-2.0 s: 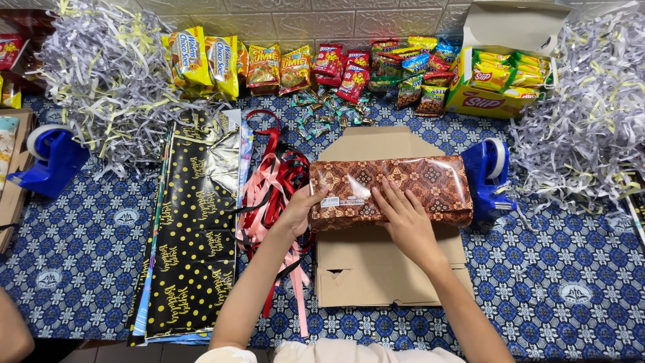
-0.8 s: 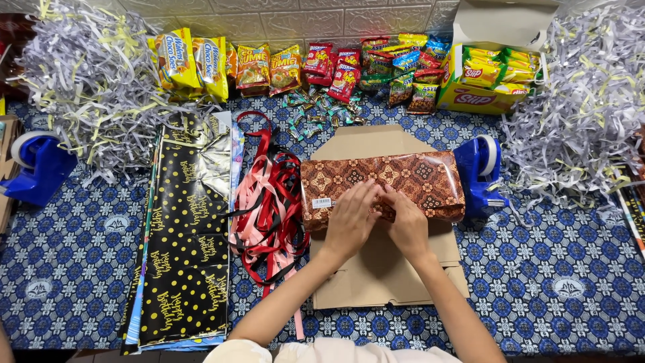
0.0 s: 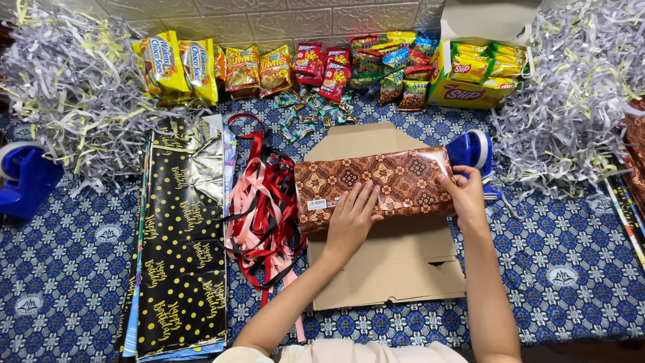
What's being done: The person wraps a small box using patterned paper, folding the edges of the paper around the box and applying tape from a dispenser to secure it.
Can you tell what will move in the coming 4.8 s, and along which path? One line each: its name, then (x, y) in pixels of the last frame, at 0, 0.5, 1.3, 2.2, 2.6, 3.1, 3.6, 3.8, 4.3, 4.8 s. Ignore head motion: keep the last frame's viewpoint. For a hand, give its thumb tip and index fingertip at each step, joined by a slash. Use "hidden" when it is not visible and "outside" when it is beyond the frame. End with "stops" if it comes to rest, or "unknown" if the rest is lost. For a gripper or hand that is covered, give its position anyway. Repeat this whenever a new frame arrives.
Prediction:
left hand: (384, 218)/(379, 189) (383, 218)/(378, 189) (405, 223)/(385, 189) (399, 219)/(399, 188) (384, 206)/(394, 184) (375, 241)/(380, 215) (375, 237)/(383, 213) (365, 225)/(377, 213) (366, 218)/(366, 203) (369, 217)/(366, 205)
right hand: (438, 176)/(455, 167) (443, 179)/(465, 172) (439, 169)/(460, 152) (426, 178)/(452, 137) (399, 202)/(401, 190) (393, 210)/(392, 195) (393, 213)/(391, 197) (390, 212)/(390, 196) (385, 217)/(389, 201) (379, 215)/(378, 197)

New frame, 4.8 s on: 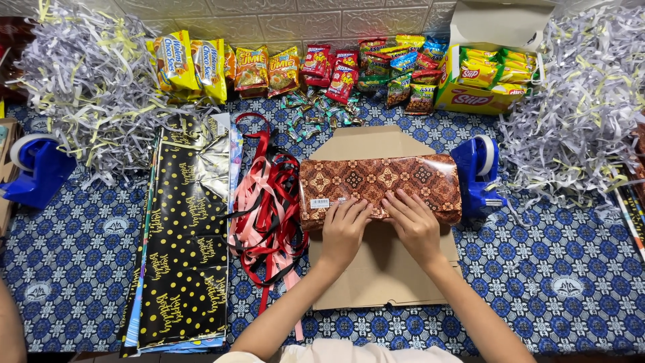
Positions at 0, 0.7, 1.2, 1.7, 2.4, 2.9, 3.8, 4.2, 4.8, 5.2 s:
left hand: (372, 219)/(370, 208) (388, 219)/(372, 200) (385, 219)/(390, 215) (386, 235)/(391, 217) (387, 241)/(393, 218) (396, 227)/(396, 201) (394, 217)/(389, 186) (393, 217)/(388, 187) (394, 213)/(389, 189) (386, 209)/(393, 190)
right hand: (383, 217)/(381, 200) (413, 215)/(409, 199) (413, 211)/(409, 196) (415, 211)/(406, 192) (401, 221)/(398, 192) (402, 214)/(398, 194) (401, 213)/(396, 192) (395, 214)/(394, 186) (397, 209)/(394, 190) (409, 212)/(404, 194)

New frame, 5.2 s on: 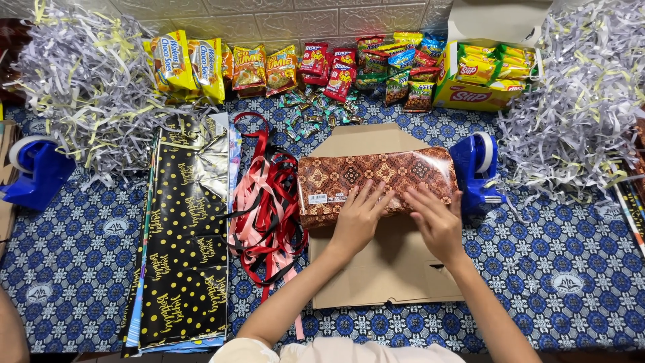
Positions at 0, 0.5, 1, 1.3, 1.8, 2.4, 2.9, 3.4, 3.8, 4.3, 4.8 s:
pale yellow paper shred: (491, 182) (491, 182) (488, 189) (485, 182) (488, 183) (619, 154) hidden hidden hidden hidden hidden
left hand: (385, 210)/(393, 191) (376, 210)/(387, 203) stops
right hand: (409, 214)/(404, 195) (509, 193)/(500, 193) (500, 188)/(490, 194) (506, 182)/(490, 180) (486, 185)/(486, 181) (604, 152)/(627, 133) (573, 166)/(626, 152) (497, 185)/(487, 196) (490, 195)/(490, 200) (493, 191)/(494, 192) (496, 197)/(492, 203)

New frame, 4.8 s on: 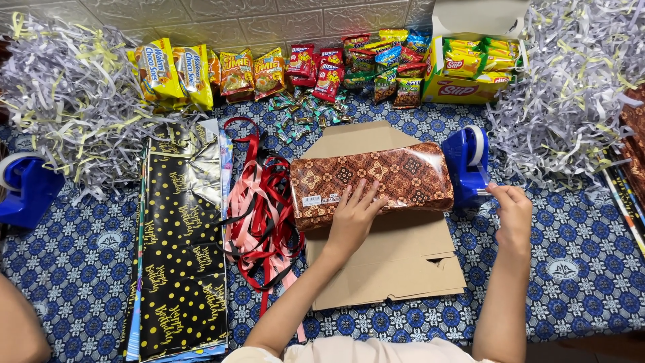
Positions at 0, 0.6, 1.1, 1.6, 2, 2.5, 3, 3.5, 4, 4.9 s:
strip of clear tape: (486, 178) (484, 199) (498, 207) (428, 207) (420, 205) (419, 204) (417, 204) (418, 204) (415, 204) hidden
left hand: (377, 207)/(385, 200) (381, 209)/(384, 198) (380, 209)/(384, 198) (382, 209)/(386, 198) (382, 210)/(386, 199) (382, 210)/(386, 199) (383, 212)/(387, 199) stops
right hand: (491, 184)/(488, 191) (482, 197)/(477, 202) (491, 212)/(495, 208) (416, 215)/(435, 197) (409, 207)/(428, 207) (409, 204)/(428, 206) (408, 204)/(423, 208) (407, 205)/(421, 220) (412, 217)/(409, 205) (491, 180)/(489, 181)

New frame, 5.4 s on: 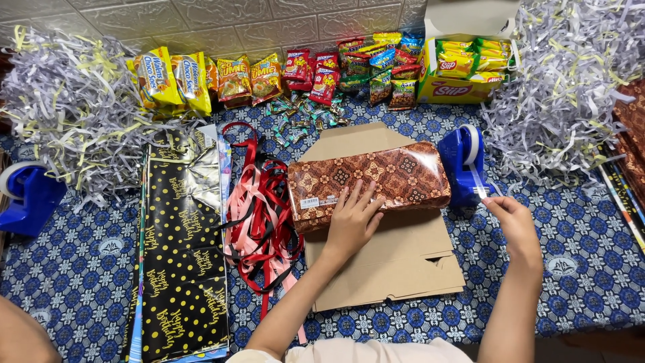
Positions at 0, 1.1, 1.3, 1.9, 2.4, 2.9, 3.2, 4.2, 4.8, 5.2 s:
strip of clear tape: (479, 186) hidden hidden hidden (384, 207) (363, 210) stops
left hand: (382, 212)/(385, 199) (374, 208)/(378, 192) (370, 214)/(363, 191) (354, 215)/(356, 204) (356, 212)/(356, 203) (353, 216)/(352, 198) (344, 221)/(353, 207) (340, 224)/(356, 206) (335, 224)/(356, 205) (342, 233)/(356, 205)
right hand: (486, 200)/(484, 205) (389, 207)/(396, 188) (390, 205)/(397, 189) (398, 198)/(406, 181) (381, 209)/(384, 206) (354, 220)/(373, 200) (353, 211)/(377, 204) (355, 213)/(372, 209) (358, 212)/(371, 223) (359, 212)/(368, 219)

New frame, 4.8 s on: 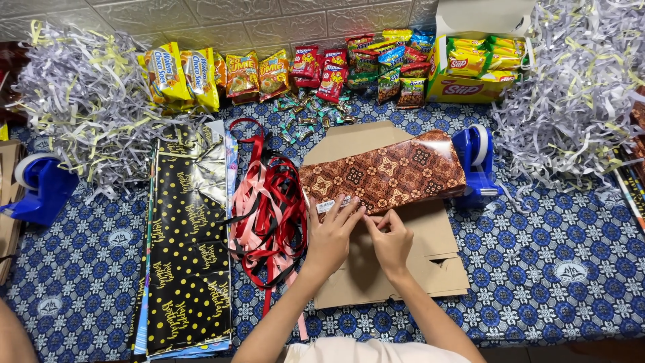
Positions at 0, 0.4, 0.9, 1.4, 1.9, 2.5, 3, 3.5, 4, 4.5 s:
box in brown batik wrapping paper: (382, 178) (382, 178) (370, 197) (368, 204) (380, 195) (374, 195) (375, 196) (373, 203) (371, 200) (380, 190)
left hand: (342, 227)/(363, 209) (348, 237)/(364, 209) (380, 266)/(387, 241) (339, 179)/(338, 168) (334, 161)/(330, 150) (343, 156)/(337, 138) (348, 164)/(340, 141) (333, 215)/(334, 194) (342, 220)/(336, 197) (338, 215)/(336, 176)
right hand: (365, 216)/(378, 228) (366, 216)/(375, 223) (382, 211)/(414, 187) (408, 183)/(424, 170) (400, 147)/(398, 133) (390, 154)/(394, 138) (391, 154)/(395, 136) (413, 206)/(407, 194) (408, 213)/(402, 190) (428, 212)/(412, 180)

